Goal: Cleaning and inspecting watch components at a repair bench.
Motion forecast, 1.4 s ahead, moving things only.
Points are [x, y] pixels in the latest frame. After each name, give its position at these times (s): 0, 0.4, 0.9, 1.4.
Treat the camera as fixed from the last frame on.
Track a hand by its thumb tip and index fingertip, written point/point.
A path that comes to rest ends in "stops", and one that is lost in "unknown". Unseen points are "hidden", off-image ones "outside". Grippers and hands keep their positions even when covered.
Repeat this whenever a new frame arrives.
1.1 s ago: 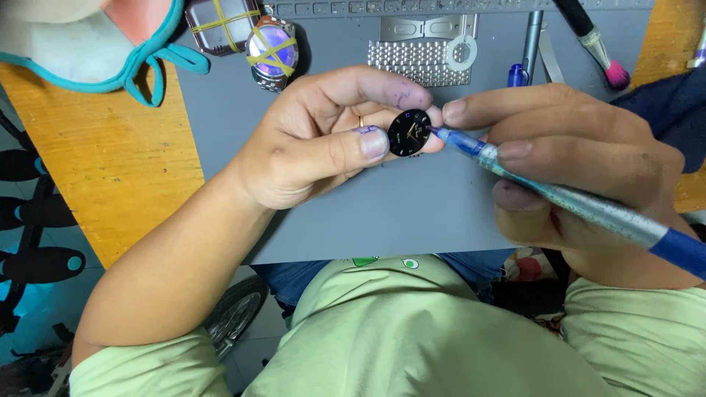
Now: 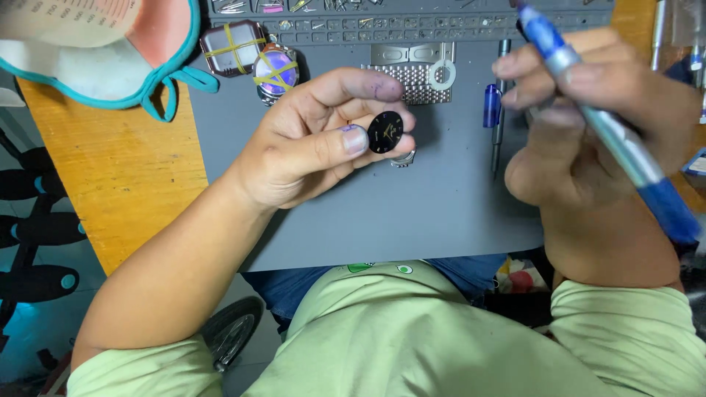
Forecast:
black watch dial with movement: [385, 132] [365, 122] [388, 115] [380, 146]
blue and silver marker pen: [604, 125] [568, 82] [571, 63] [564, 53]
left hand: [357, 142]/[390, 91] [334, 125]/[368, 85] [375, 138]/[376, 54] [385, 157]/[382, 88]
right hand: [546, 101]/[571, 81] [517, 54]/[547, 24] [526, 48]/[553, 14] [514, 22]/outside

